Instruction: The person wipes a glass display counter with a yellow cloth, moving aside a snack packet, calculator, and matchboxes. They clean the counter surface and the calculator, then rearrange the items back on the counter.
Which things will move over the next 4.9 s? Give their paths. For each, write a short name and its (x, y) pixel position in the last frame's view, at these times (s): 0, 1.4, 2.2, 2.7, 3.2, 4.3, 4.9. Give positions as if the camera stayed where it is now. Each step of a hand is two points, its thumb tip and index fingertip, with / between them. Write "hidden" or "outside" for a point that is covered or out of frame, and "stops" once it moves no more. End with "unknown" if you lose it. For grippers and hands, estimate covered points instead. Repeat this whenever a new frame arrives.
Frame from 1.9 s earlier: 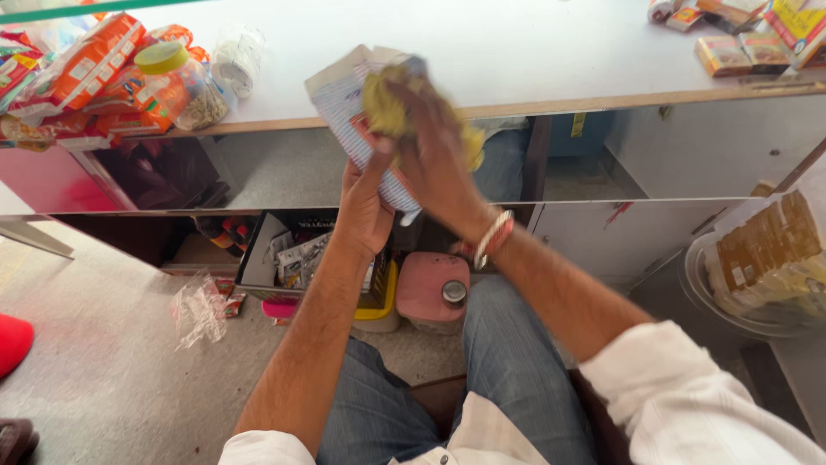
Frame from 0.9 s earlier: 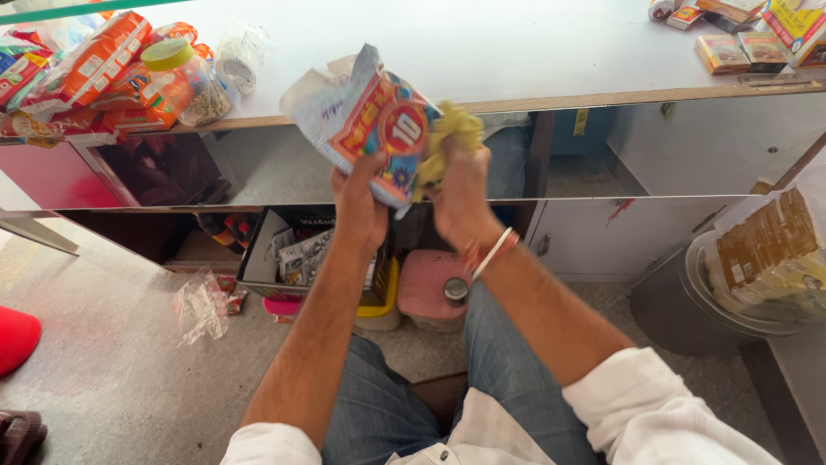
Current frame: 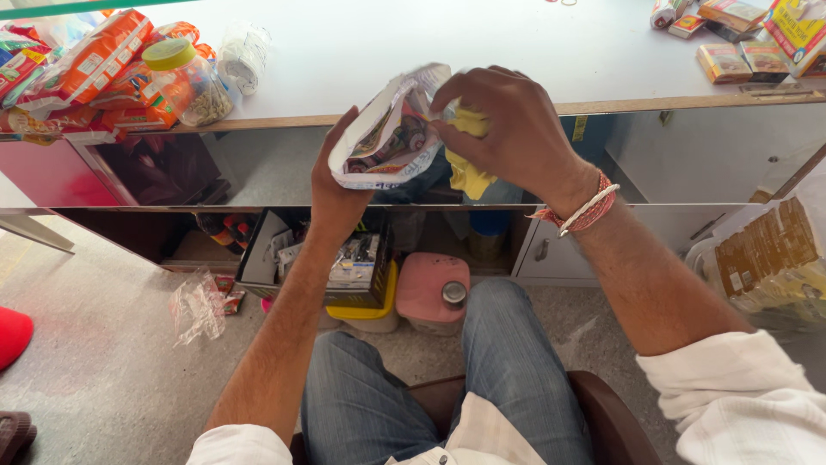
yellow cloth: (470, 152) (455, 192) (437, 189) (461, 187) (466, 171) (475, 168) (489, 170)
colorful paper packet with number 10: (390, 132) (380, 125) (377, 124) (392, 130) (401, 147) (391, 155) (393, 155)
left hand: (387, 167)/(355, 110) (371, 151)/(353, 114) (385, 172)/(363, 137) (389, 174)/(373, 148) (391, 202)/(381, 169) (347, 183)/(360, 175) (355, 197)/(358, 180)
right hand: (440, 132)/(448, 112) (428, 153)/(431, 147) (392, 155)/(399, 138) (426, 154)/(422, 124) (435, 125)/(433, 117) (456, 125)/(452, 123) (452, 151)/(453, 135)

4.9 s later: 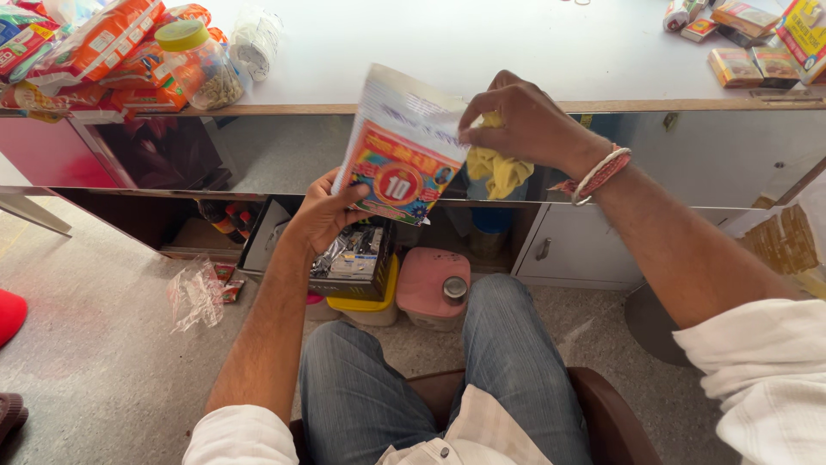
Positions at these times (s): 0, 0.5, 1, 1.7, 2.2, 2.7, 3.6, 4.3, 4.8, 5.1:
yellow cloth: (498, 165) (436, 147) (420, 113) (436, 182) (452, 107) (415, 101) (414, 100) (441, 70) (435, 9) outside
colorful paper packet with number 10: (403, 147) (393, 146) (371, 109) (400, 88) (307, 67) (305, 50) (273, 39) (300, 45) hidden hidden
left hand: (362, 188)/(365, 172) (402, 195)/(382, 169) (408, 179)/(410, 165) (429, 156)/(419, 139) (335, 133)/(316, 121) (298, 106)/(271, 89) (286, 92)/(232, 63) (451, 67)/(443, 35) (438, 12)/outside outside
right hand: (462, 145)/(463, 130) (408, 87)/(420, 96) (419, 111)/(439, 85) (453, 144)/(428, 135) (462, 55)/(457, 64) (416, 78)/(428, 75) (415, 80)/(426, 79) (540, 41)/(543, 37) (603, 86)/(640, 40) (603, 83)/(641, 41)

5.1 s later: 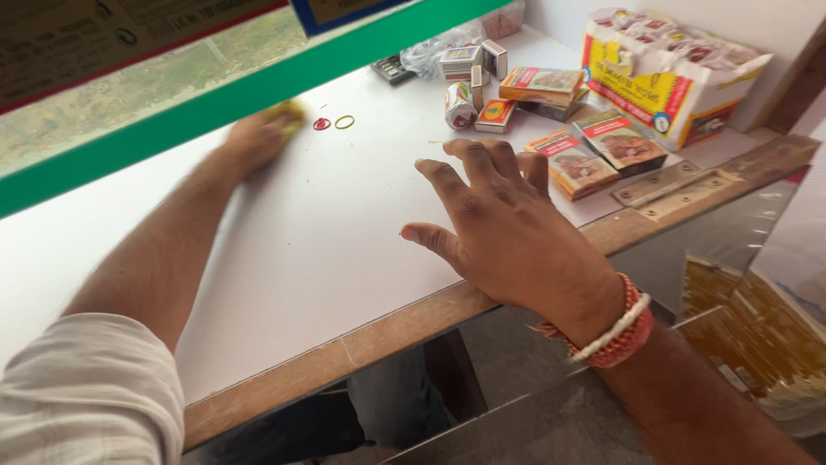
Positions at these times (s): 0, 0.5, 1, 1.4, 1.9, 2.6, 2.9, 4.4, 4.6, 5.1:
yellow cloth: (285, 118) (191, 127) (157, 118) (164, 104) (321, 50) (166, 90) (262, 52) (377, 130) (240, 160) (297, 170)
left hand: (297, 123)/(299, 115) (196, 105)/(152, 76) (163, 110)/(141, 122) (185, 117)/(161, 109) (307, 69)/(302, 49) (192, 103)/(175, 91) (280, 68)/(272, 53) (346, 162)/(336, 144) (225, 147)/(185, 122) (293, 178)/(288, 161)
right hand: (410, 236)/(429, 160) (413, 252)/(429, 185) (417, 264)/(436, 209) (418, 277)/(427, 218) (419, 266)/(432, 219) (406, 261)/(426, 229) (401, 258)/(420, 234) (455, 189)/(463, 188) stops

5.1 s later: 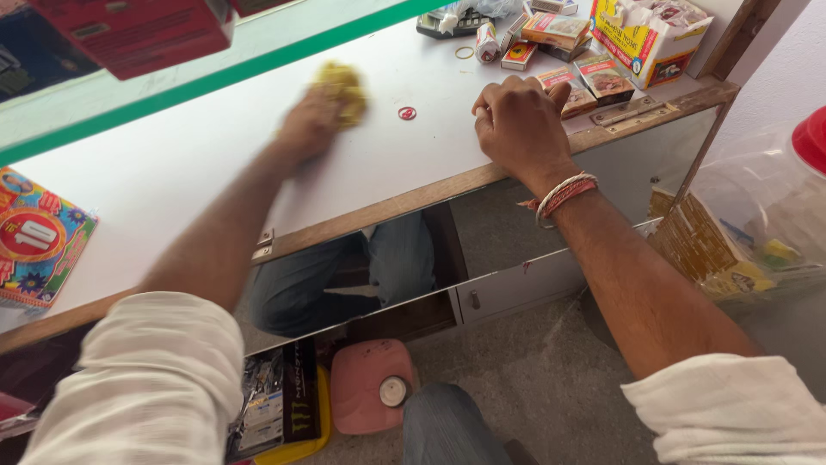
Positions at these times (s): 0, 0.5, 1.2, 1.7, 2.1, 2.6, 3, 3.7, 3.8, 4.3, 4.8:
yellow cloth: (339, 93) (204, 168) (297, 113) (412, 126) (251, 87) (414, 64) (446, 130) (402, 162) (364, 136) (389, 173) (293, 158)
left hand: (337, 100)/(331, 85) (186, 151)/(190, 163) (291, 117)/(289, 100) (385, 137)/(389, 127) (258, 77)/(225, 58) (399, 75)/(410, 60) (435, 132)/(440, 110) (389, 159)/(396, 140) (353, 141)/(362, 124) (373, 183)/(377, 159) (283, 161)/(290, 141)
right hand: (480, 113)/(483, 116) (481, 108)/(482, 114) (486, 107)/(485, 109) (488, 106)/(482, 100) (480, 117)/(477, 110) (487, 113)/(481, 102) (496, 101)/(491, 86) (494, 101)/(486, 95) stops

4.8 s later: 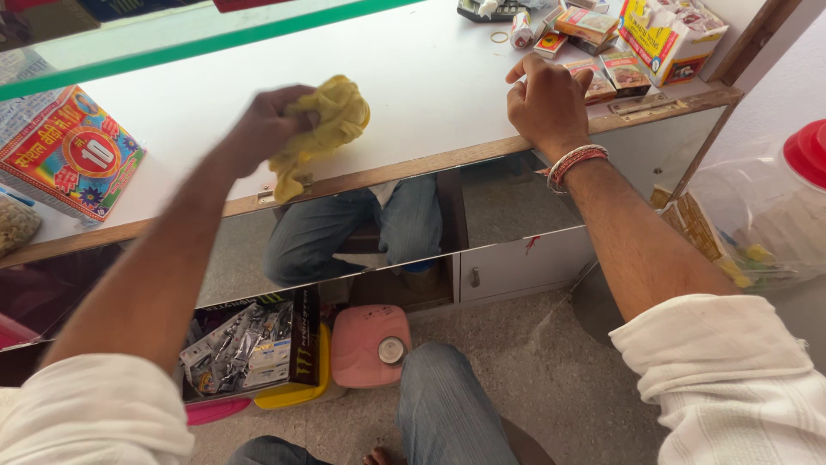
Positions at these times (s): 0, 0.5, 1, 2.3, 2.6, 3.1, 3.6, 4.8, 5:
yellow cloth: (328, 119) (319, 144) (397, 145) (349, 165) (428, 111) (455, 107) (449, 112) (261, 192) (275, 163)
black calculator: (485, 10) (485, 10) (485, 10) (485, 10) (485, 10) (485, 10) (481, 13) (342, 191) (280, 264)
left hand: (320, 119)/(326, 102) (306, 126)/(314, 110) (371, 165)/(379, 140) (330, 160)/(330, 146) (420, 100)/(401, 55) (466, 24)/(450, 10) outside (229, 176)/(270, 149) (222, 209)/(248, 176)
right hand: (523, 87)/(516, 81) (523, 87)/(515, 81) (524, 88)/(516, 82) (526, 86)/(513, 81) (481, 86)/(506, 49) (495, 93)/(513, 82) (461, 127)/(478, 87) (278, 228)/(258, 174) (296, 179)/(296, 140)

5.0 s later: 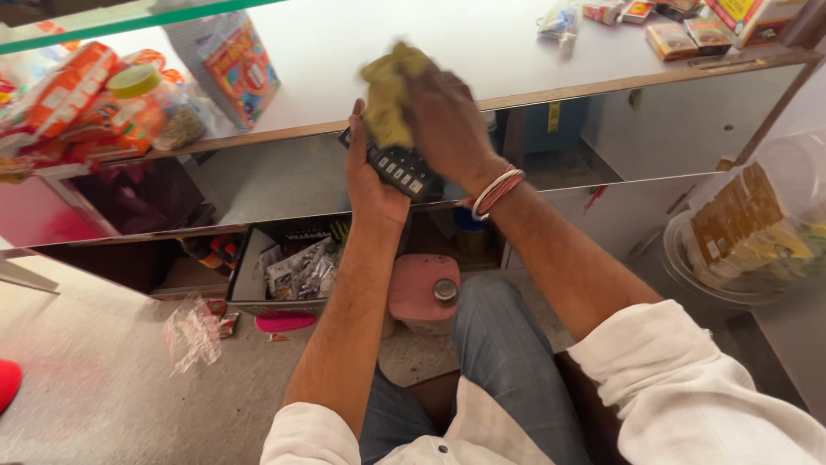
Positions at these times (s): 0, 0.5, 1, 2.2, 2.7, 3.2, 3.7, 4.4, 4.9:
yellow cloth: (390, 93) (365, 175) (348, 145) (411, 140) (362, 157) (428, 143) (455, 117) (402, 153) (416, 137)
black calculator: (398, 161) (376, 137) (415, 148) (362, 152) (400, 134) (382, 134) (397, 123) (377, 116) (369, 126)
left hand: (348, 123)/(367, 102) (316, 143)/(343, 112) (313, 145)/(352, 116) (328, 123)/(335, 96) (327, 116)/(354, 83) (337, 118)/(343, 99) (354, 118)/(358, 100) (361, 125)/(402, 107) (321, 124)/(387, 100)
right hand: (404, 107)/(409, 75) (366, 205)/(381, 168) (348, 177)/(348, 128) (426, 115)/(439, 102) (347, 200)/(344, 173) (452, 124)/(455, 115) (485, 90)/(452, 85) (400, 162)/(403, 119) (395, 163)/(418, 118)

